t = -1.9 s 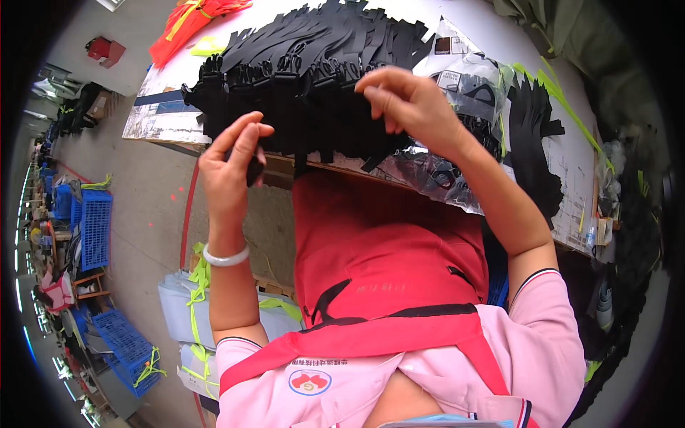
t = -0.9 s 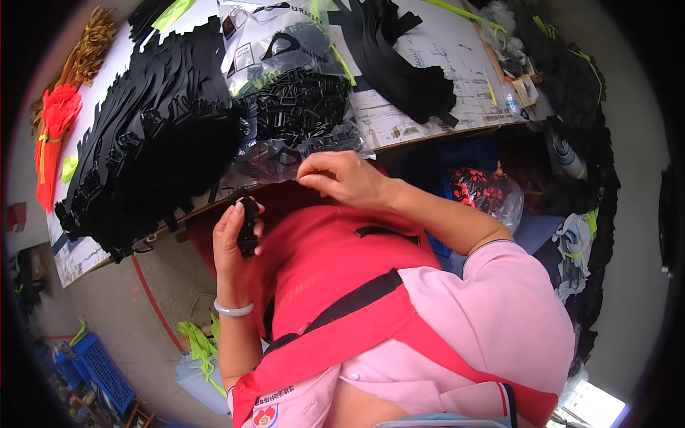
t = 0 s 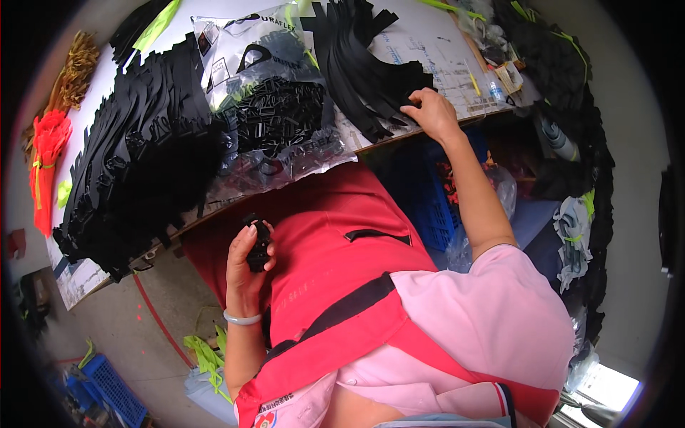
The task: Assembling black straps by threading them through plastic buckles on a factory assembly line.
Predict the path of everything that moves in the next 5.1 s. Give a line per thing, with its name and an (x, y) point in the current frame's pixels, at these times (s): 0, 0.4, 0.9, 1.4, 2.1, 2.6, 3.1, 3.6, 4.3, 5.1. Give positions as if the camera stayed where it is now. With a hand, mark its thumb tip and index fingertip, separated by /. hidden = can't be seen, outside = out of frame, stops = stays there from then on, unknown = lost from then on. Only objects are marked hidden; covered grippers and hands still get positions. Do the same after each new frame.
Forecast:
black plastic buckle: (255, 224) (280, 195) (286, 197) (284, 222) (218, 216) (237, 222) (219, 237) (211, 233) (200, 240) (201, 241)
black webbing strap: (369, 70) (319, 99) (309, 120) (296, 132) (277, 248) (271, 265) (274, 201) (277, 250) (270, 262) (263, 260)
handful of black buckles: (258, 255) (273, 230) (280, 232) hidden hidden hidden hidden hidden hidden hidden
left hand: (249, 227)/(262, 224) (275, 195)/(294, 194) (284, 200)/(294, 207) (283, 230)/(286, 223) (225, 229)/(228, 218) (238, 233)/(229, 217) (214, 235)/(229, 241) (214, 240)/(218, 233) (198, 246)/(205, 239) (201, 247)/(202, 240)
right hand: (406, 98)/(413, 91) (337, 159)/(330, 154) (313, 200)/(309, 195) (287, 201)/(281, 205) (250, 229)/(253, 235) (238, 212)/(234, 211) (239, 129)/(220, 126) (242, 235)/(252, 240) (234, 243)/(244, 248) (223, 245)/(231, 250)

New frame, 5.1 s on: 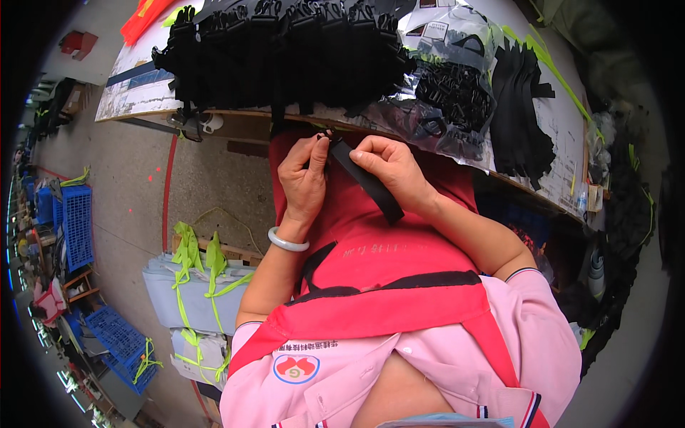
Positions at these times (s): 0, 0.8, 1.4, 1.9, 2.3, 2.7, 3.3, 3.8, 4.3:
black plastic buckle: (330, 137) (283, 43) hidden hidden hidden hidden hidden hidden hidden
black webbing strap: (379, 195) outside hidden hidden hidden hidden hidden hidden hidden
black plastic buckle: hidden hidden (339, 149) (376, 142) (367, 146) (402, 156) (406, 193) (380, 128) (368, 126)
black webbing strap: hidden hidden hidden hidden hidden (525, 110) (469, 131) (398, 208) (389, 190)
handful of black buckles: hidden (258, 106) (334, 166) (346, 171) (356, 175) (380, 184) hidden hidden hidden
left hand: (327, 142)/(329, 137) (274, 59)/(288, 52) (338, 111)/(363, 118) (370, 159)/(372, 135) (366, 145)/(374, 145) (396, 153)/(406, 162) (397, 194)/(395, 193) (373, 142)/(378, 136) (363, 139)/(364, 130)

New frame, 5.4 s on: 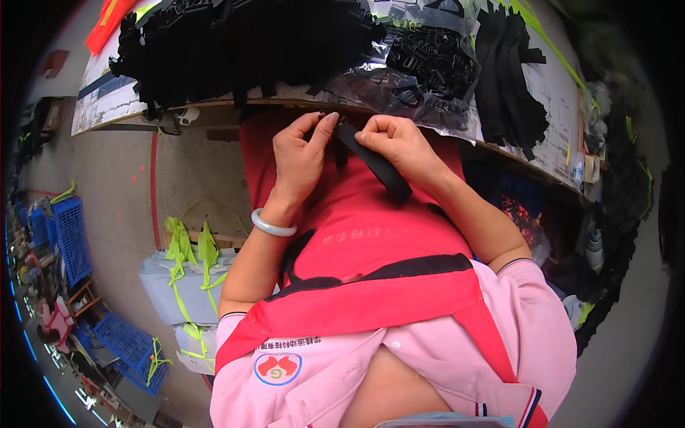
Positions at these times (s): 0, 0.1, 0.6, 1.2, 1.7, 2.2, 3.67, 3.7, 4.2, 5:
black plastic buckle: (335, 119) (332, 120) (298, 178) outside hidden hidden hidden hidden hidden hidden
black webbing strap: (387, 178) (383, 175) (303, 122) hidden hidden hidden hidden hidden hidden hidden
black plastic buckle: hidden hidden hidden hidden (320, 131) (340, 130) (329, 121) (331, 117) (349, 119) (322, 121)
black webbing strap: hidden hidden hidden hidden hidden hidden (384, 172) (385, 176) (350, 131) (379, 179)
left hand: (333, 117)/(333, 119) (333, 122)/(332, 118) (284, 176)/(288, 166) (190, 99)/(174, 56) (314, 154)/(313, 125) (347, 138)/(351, 137) (329, 131)/(336, 129) (332, 130)/(338, 126) (340, 128)/(341, 110) (317, 120)/(319, 120)
right hand: (359, 136)/(363, 145) (351, 130)/(355, 140) (323, 49)/(332, 55) (272, 78)/(264, 79) (336, 132)/(330, 138) (391, 136)/(388, 143) (392, 121)/(383, 129) (383, 128)/(375, 135) (365, 122)/(354, 114) (364, 132)/(365, 144)

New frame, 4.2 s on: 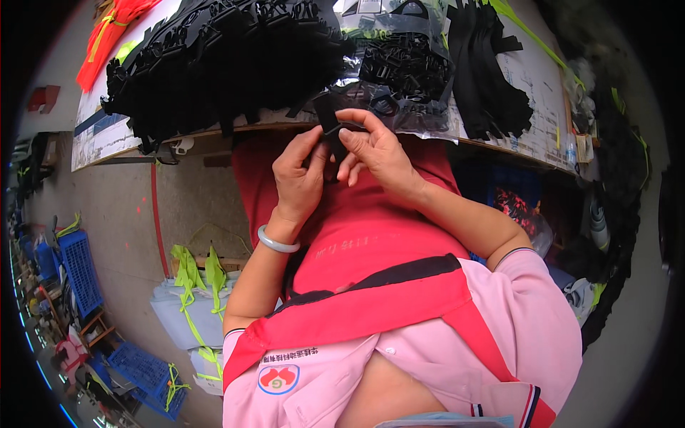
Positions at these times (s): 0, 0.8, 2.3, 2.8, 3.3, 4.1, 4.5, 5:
black plastic buckle: (331, 133) (306, 137) hidden hidden hidden hidden hidden hidden
black webbing strap: (333, 144) (366, 188) hidden hidden hidden hidden hidden hidden
black plastic buckle: hidden hidden (267, 159) (324, 187) (340, 180) (358, 174) (300, 167) (316, 126)
black webbing strap: hidden hidden hidden hidden (477, 83) (440, 126) (432, 130) (359, 187)
left hand: (324, 143)/(322, 126) (301, 138)/(303, 138) (239, 144)/(250, 108) (323, 188)/(328, 190) (335, 179)/(341, 178) (352, 181)/(358, 172) (303, 172)/(303, 164) (314, 140)/(319, 127)
right hand: (345, 135)/(335, 128) (345, 144)/(348, 155) (276, 167)/(269, 162) (351, 177)/(340, 166) (500, 129)/(500, 121) (378, 166)/(367, 172) (473, 79)/(460, 82) (351, 154)/(347, 160)

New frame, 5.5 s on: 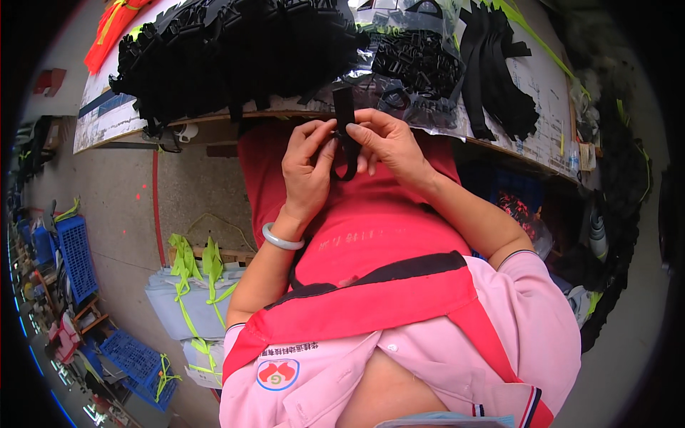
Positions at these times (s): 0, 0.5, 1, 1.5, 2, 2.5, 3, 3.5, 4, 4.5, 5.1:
black plastic buckle: (341, 132) (313, 133) (316, 126) (267, 187) outside hidden hidden hidden hidden hidden hidden
black webbing strap: (349, 160) (404, 152) (366, 180) (291, 70) hidden hidden hidden hidden hidden hidden hidden
black plastic buckle: hidden hidden hidden hidden hidden hidden hidden hidden hidden (424, 69) (412, 128)
handful of black buckles: hidden hidden hidden hidden hidden hidden (402, 46) (401, 58) (394, 59) (396, 73) (379, 130)
left hand: (328, 136)/(328, 121) (306, 127)/(313, 130) (313, 133)/(313, 125) (257, 180)/(264, 167) (206, 45)/(202, 32) (418, 81)/(416, 58) (414, 55)/(409, 45) (405, 37)/(412, 41) (382, 24)/(410, 36) (395, 41)/(414, 49) (400, 121)/(402, 119)
right hand: (355, 126)/(345, 118) (462, 61)/(448, 49) (335, 134)/(338, 147) outside outside (458, 55)/(446, 48) (453, 78)/(442, 74) (425, 69)/(419, 65) (435, 69)/(428, 72) (439, 69)/(427, 78) (419, 121)/(413, 134)

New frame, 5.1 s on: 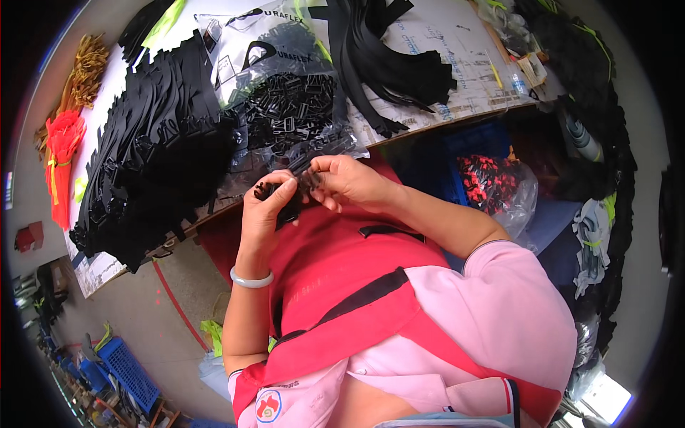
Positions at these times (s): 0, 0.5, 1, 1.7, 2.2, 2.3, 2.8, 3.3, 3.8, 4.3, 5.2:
black plastic buckle: (307, 180) (309, 176) (311, 173) (338, 192) (340, 189) (343, 194) (327, 177) (327, 195) (296, 220) (297, 216) (240, 195)
black webbing strap: hidden hidden hidden hidden hidden hidden (361, 67) (341, 107) (327, 149) (320, 125) (294, 231)
handful of black buckles: (278, 201) (290, 208) (307, 213) (307, 213) (319, 206) (322, 210) (318, 212) (310, 218) (287, 246) (289, 245) (248, 233)
left hand: (292, 182)/(295, 177) (302, 189)/(303, 170) (326, 204)/(322, 176) (327, 201)/(328, 191) (339, 198)/(338, 189) (340, 200)/(339, 195) (326, 183)/(338, 182) (323, 203)/(325, 198) (293, 225)/(298, 225) (294, 225)/(298, 220) (243, 210)/(242, 201)
right hand: (309, 171)/(312, 183) (365, 118)/(365, 112) (317, 165)/(315, 170) (331, 196)/(323, 201) (328, 196)/(318, 189) (333, 193)/(324, 185) (394, 112)/(395, 105) (336, 175)/(332, 184) (357, 63)/(340, 67) (301, 201)/(308, 208) (281, 206)/(280, 208)

